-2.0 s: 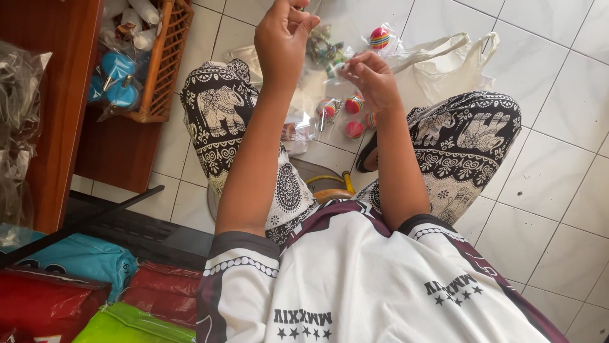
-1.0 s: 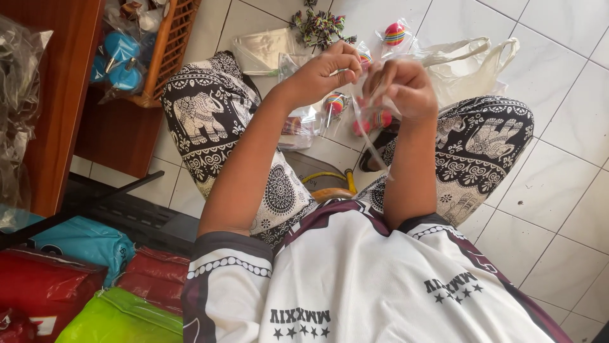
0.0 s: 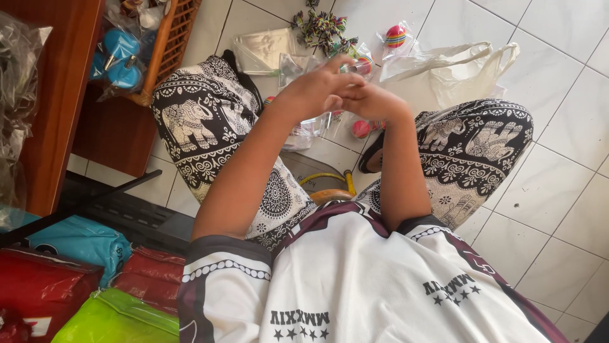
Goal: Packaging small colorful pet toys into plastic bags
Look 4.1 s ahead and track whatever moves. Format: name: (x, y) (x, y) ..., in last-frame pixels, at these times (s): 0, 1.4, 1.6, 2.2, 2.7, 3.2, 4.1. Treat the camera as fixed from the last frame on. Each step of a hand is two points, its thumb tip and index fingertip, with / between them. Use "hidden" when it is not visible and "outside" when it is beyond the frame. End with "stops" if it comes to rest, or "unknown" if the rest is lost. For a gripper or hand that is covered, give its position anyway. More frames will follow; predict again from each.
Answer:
pink ball with rainbow stripes: (270, 101) hidden (277, 102) (288, 62) (349, 46) (369, 58) (376, 55)
small clear plastic bag: (329, 110) (273, 39) (269, 51) (293, 57) (330, 100) (335, 101) (341, 100)
left hand: (335, 102)/(361, 82) (289, 47)/(271, 50) (284, 53)/(272, 54) (301, 60)/(296, 54) (322, 91)/(326, 89) (344, 77)/(343, 78) (349, 79)/(346, 84)
right hand: (341, 105)/(335, 100) (265, 105)/(268, 85) (271, 106)/(276, 88) (287, 70)/(287, 60) (368, 53)/(342, 34) (394, 57)/(368, 39) (396, 64)/(375, 32)

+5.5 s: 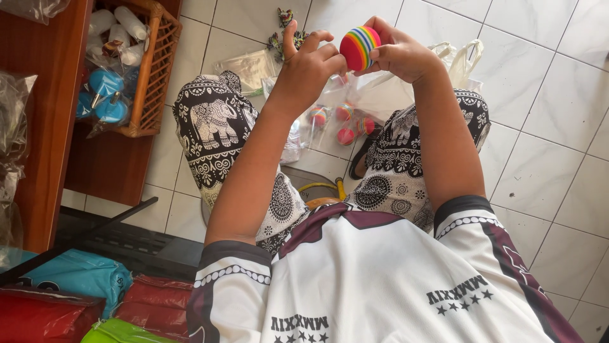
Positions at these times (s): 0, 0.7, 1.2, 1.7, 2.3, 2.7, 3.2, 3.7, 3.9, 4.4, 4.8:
pink ball with rainbow stripes: (361, 49) (357, 57) (342, 64) (337, 80) (328, 92) (337, 85) (335, 87) (345, 82) (344, 85) (346, 67) (352, 57)
small clear plastic bag: (333, 95) (328, 100) (327, 100) (327, 103) (328, 104) (338, 86) (340, 79) (348, 76) (346, 77) (345, 67) (352, 60)
left hand: (338, 67)/(341, 67) (336, 64)/(341, 61) (333, 60)/(336, 55) (331, 69)/(336, 69) (337, 66)/(347, 64) (322, 72)/(331, 74) (330, 72)/(333, 66) (323, 42)/(327, 45) (317, 30)/(314, 33) (317, 42)/outside (345, 47)/(341, 47)
right hand: (372, 57)/(362, 35) (370, 68)/(350, 42) (360, 32)/(333, 56) (339, 69)/(322, 53) (341, 83)/(331, 68) (355, 69)/(352, 60) (367, 62)/(363, 46) (366, 46)/(348, 43) (361, 49)/(351, 54) (369, 39)/(366, 45) (380, 33)/(378, 38)

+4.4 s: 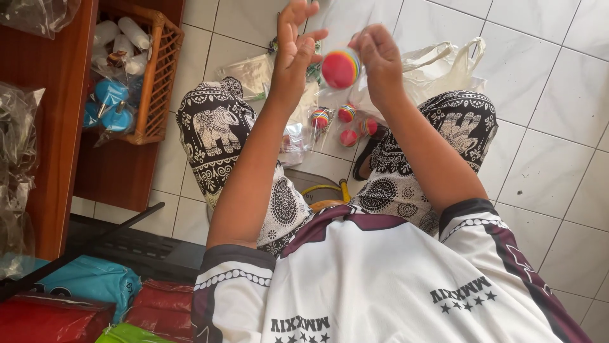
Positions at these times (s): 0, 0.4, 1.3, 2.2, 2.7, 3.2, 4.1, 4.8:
pink ball with rainbow stripes: (341, 69) (345, 60) (337, 63) (317, 83) (321, 88) (331, 83) (344, 77) (345, 81)
small clear plastic bag: (340, 69) (346, 62) (347, 58) (335, 75) (335, 72) (342, 64) (352, 65) (349, 82)
left hand: (311, 45)/(297, 1) (339, 49)/(335, 50) (321, 46)/(320, 49) (307, 59)/(304, 60) (304, 69)/(305, 71) (311, 75)/(309, 72) (332, 67)/(305, 48) (410, 314)/(449, 313)
right hand: (363, 40)/(360, 47) (374, 34)/(372, 39) (380, 30)/(383, 29) (371, 63)/(376, 67) (361, 47)/(381, 15) (378, 36)/(380, 44) (384, 29)/(386, 34) (376, 104)/(377, 104)

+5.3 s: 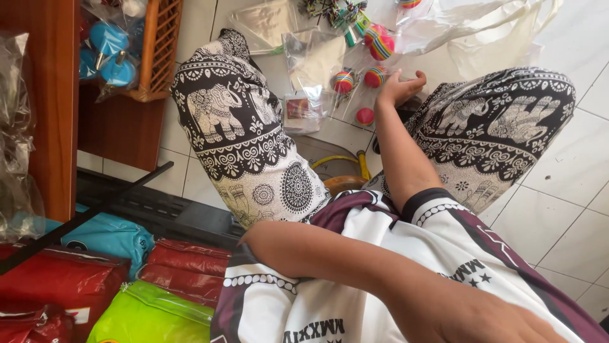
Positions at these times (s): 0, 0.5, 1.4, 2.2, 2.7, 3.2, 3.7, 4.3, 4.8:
small clear plastic bag: (312, 61) (312, 61) (310, 69) outside outside outside (335, 97) outside outside
multicolored knotted rope toy: hidden hidden (345, 32) (345, 32) (336, 14) (347, 9) outside (383, 62) (392, 64)
left hand: outside (417, 240)/(451, 261) (333, 135)/(328, 103) (319, 97)/(307, 33) (296, 64)/(296, 34) (295, 68)/(299, 53) (338, 74)/(332, 75) (361, 112)/(366, 109) (373, 111)/(371, 111)
right hand: (400, 71)/(419, 71) (348, 70)/(344, 62) (317, 87)/(315, 80) (310, 80)/(307, 77) (318, 36)/(320, 17) (353, 19)/(347, 16) (354, 0)/outside (385, 63)/(389, 42) (390, 88)/(365, 63)

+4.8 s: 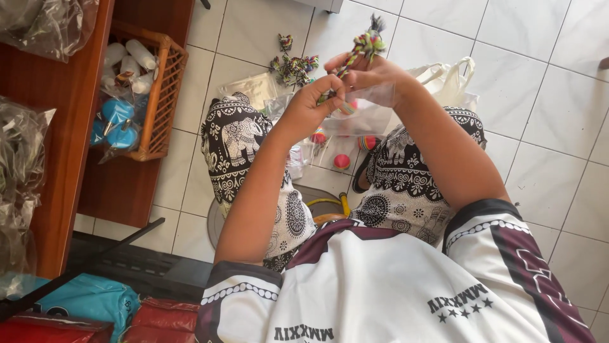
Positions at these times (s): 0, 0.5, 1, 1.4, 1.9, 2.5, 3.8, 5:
small clear plastic bag: (362, 110) (353, 114) (342, 117) (339, 120) (337, 124) (333, 128) (325, 125) (323, 126)
multicolored knotted rope toy: (350, 63) (379, 49) (378, 50) (380, 45) (372, 50) (362, 74) (353, 88) (321, 128)
left hand: (341, 103)/(340, 101) (332, 95)/(337, 97) (340, 103)/(344, 103) (332, 90)/(333, 86) (338, 96)/(340, 92) (339, 86)/(330, 83) (342, 89)/(340, 85) (352, 85)/(351, 81)
right hand: (351, 80)/(330, 68) (364, 62)/(359, 63) (354, 58)/(356, 59) (361, 58)/(365, 48) (355, 64)/(355, 58) (343, 92)/(345, 86) (341, 98)/(347, 78) (345, 97)/(350, 88)

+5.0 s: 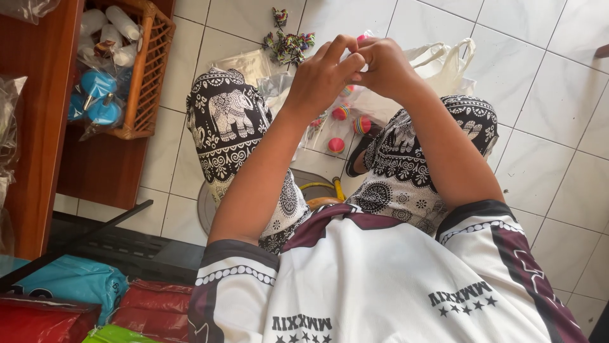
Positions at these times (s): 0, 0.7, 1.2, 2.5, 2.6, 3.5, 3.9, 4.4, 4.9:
small clear plastic bag: (324, 112) (326, 114) (335, 99) (348, 92) (347, 92) (349, 83) (349, 56) (344, 43) (341, 52)
multicolored knotted rope toy: (321, 114) (317, 117) (341, 90) (346, 92) (344, 93) (344, 91) (324, 64) (333, 55) (332, 55)
left hand: (356, 70)/(356, 65) (359, 63)/(357, 60) (349, 62)/(340, 61) (347, 75)/(342, 67) (346, 76)/(341, 68) (350, 63)/(343, 61) (377, 71)/(363, 44) (368, 70)/(391, 44) (378, 81)/(398, 60)
right hand: (347, 83)/(353, 73) (357, 92)/(343, 86) (367, 87)/(359, 90) (380, 100)/(366, 94) (383, 104)/(365, 98) (350, 103)/(352, 85) (356, 56)/(354, 54) (381, 49)/(375, 47) (383, 62)/(372, 40)

